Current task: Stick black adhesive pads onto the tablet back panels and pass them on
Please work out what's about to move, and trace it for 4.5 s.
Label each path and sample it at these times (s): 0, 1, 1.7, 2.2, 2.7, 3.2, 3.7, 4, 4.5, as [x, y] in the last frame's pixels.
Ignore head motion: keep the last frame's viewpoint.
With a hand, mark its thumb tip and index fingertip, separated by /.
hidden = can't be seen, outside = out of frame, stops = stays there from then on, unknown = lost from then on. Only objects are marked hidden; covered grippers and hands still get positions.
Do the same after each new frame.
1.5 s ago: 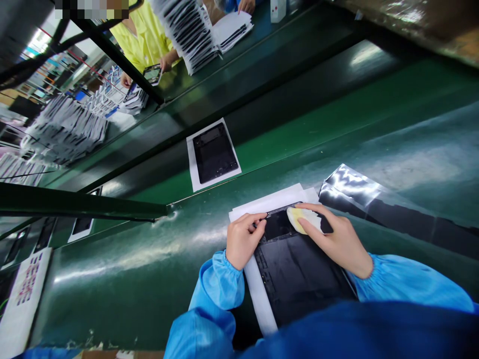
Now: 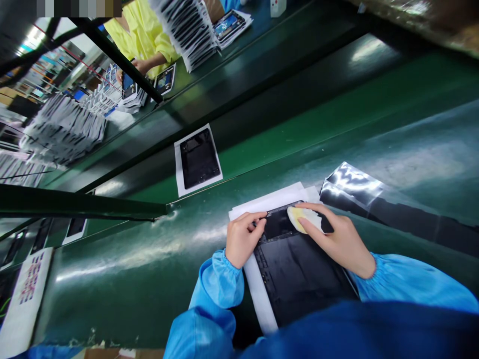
yellow and white cloth-wrapped pressing tool: [305, 219] [304, 220] [304, 219] [303, 220] [301, 222] [299, 218] [307, 214] [311, 220] [345, 209]
left hand: [262, 219]/[267, 216] [263, 222]/[265, 214] [263, 221]/[266, 213] [261, 227]/[265, 220] [254, 244]/[270, 236] [251, 242]/[270, 235] [251, 242]/[271, 234] [253, 241]/[270, 234] [290, 222]/[292, 212]
right hand: [304, 223]/[298, 208] [302, 223]/[296, 209] [302, 223]/[296, 209] [301, 223]/[296, 209] [294, 225]/[289, 211] [298, 220]/[293, 208] [301, 217]/[295, 206] [307, 223]/[300, 210] [353, 204]/[335, 193]

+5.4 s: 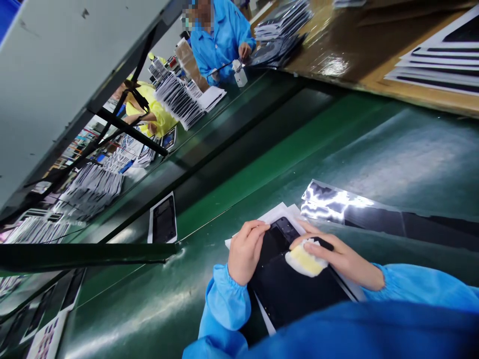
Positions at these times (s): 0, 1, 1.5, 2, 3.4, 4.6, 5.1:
yellow and white cloth-wrapped pressing tool: [308, 258] [372, 201] [395, 247] [421, 254] [404, 260] [315, 230] [295, 233]
black tablet back panel with white sheet: [295, 279] [324, 224] [222, 179] hidden [199, 198] stops
black adhesive pad: [278, 237] [328, 172] hidden hidden hidden hidden hidden
black adhesive pad: hidden hidden hidden hidden [297, 186] [274, 237] [275, 243]
clear backing film strip: [385, 219] [385, 219] [378, 215] [391, 221] [412, 227] [384, 214] [384, 214]
left hand: [262, 232]/[269, 225] [266, 226]/[261, 202] [205, 184]/[199, 180] unknown
right hand: [306, 244]/[294, 244] [388, 188]/[370, 177] [406, 242]/[387, 221] [433, 251]/[399, 239] [404, 253]/[374, 240] [316, 219]/[306, 222] [294, 234]/[288, 224]

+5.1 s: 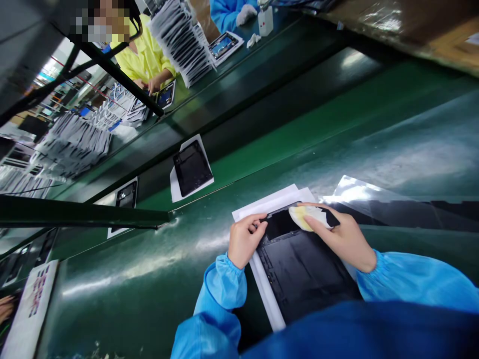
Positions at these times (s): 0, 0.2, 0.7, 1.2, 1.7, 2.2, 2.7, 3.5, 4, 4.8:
yellow and white cloth-wrapped pressing tool: [309, 217] [307, 218] [306, 219] [305, 220] [304, 220] [303, 220] [303, 220] [303, 220] [296, 223] [299, 223]
left hand: [263, 223]/[267, 217] [263, 224]/[267, 218] [264, 224]/[267, 218] [264, 224]/[267, 218] [264, 224]/[267, 217] [265, 226]/[267, 217] [265, 226]/[268, 217] [263, 237]/[270, 227] [260, 249]/[272, 240] [261, 247]/[270, 238]
right hand: [308, 219]/[301, 207] [305, 221]/[298, 207] [302, 222]/[296, 208] [302, 223]/[296, 209] [301, 223]/[295, 209] [300, 224]/[294, 210] [300, 223]/[294, 210] [300, 223]/[293, 210] [289, 228]/[284, 214] [300, 224]/[293, 211]

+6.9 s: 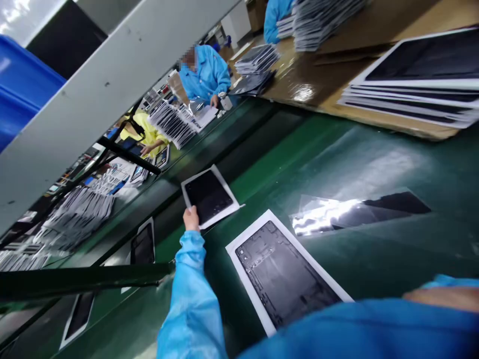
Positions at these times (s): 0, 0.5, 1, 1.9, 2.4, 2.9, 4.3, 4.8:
yellow and white cloth-wrapped pressing tool: hidden hidden outside hidden hidden outside [394, 249] [358, 231]
black tablet back panel with white sheet: [209, 196] [228, 203] stops
black adhesive pad: hidden hidden hidden [419, 219] [434, 245] [473, 285] [351, 246] [288, 233]
clear backing film strip: [359, 214] [359, 214] [375, 221] hidden hidden hidden hidden hidden
clear film strip with black pads: [370, 211] [370, 211] [375, 213] [371, 215] [378, 230] [398, 256] [336, 241] [322, 213]
left hand: [197, 200]/[198, 201] [232, 187]/[226, 182] [348, 231]/[344, 209] [372, 244]/[357, 211] [375, 254]/[367, 221] [398, 284]/[390, 241] [346, 234]/[346, 232] [268, 231]/[269, 234]

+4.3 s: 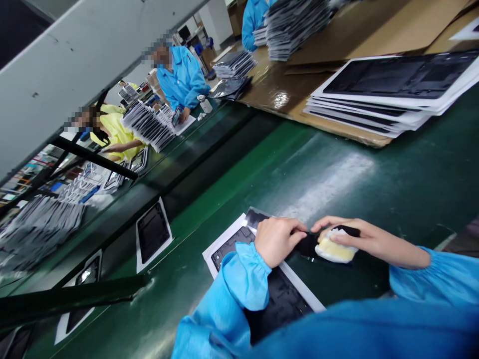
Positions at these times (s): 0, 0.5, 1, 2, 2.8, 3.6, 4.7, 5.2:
yellow and white cloth-wrapped pressing tool: [336, 245] [310, 231] [289, 219] [245, 237] stops
black adhesive pad: [308, 244] [255, 236] [234, 247] stops
clear film strip with black pads: [299, 239] [289, 213] stops
left hand: [303, 234]/[304, 232] [237, 235]/[238, 238] [221, 248]/[221, 252] [223, 248]/[223, 252] stops

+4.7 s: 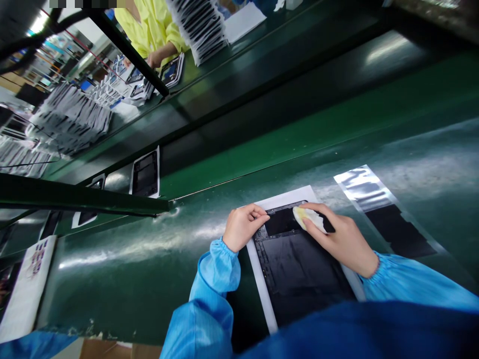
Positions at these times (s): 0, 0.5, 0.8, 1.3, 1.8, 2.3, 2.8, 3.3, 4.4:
left hand: [267, 217]/[265, 218] [267, 216]/[265, 217] [266, 216]/[265, 218] [265, 217]/[264, 218] [263, 216]/[261, 211] [267, 242]/[278, 232] [253, 242]/[273, 235] [253, 241]/[273, 234] unknown

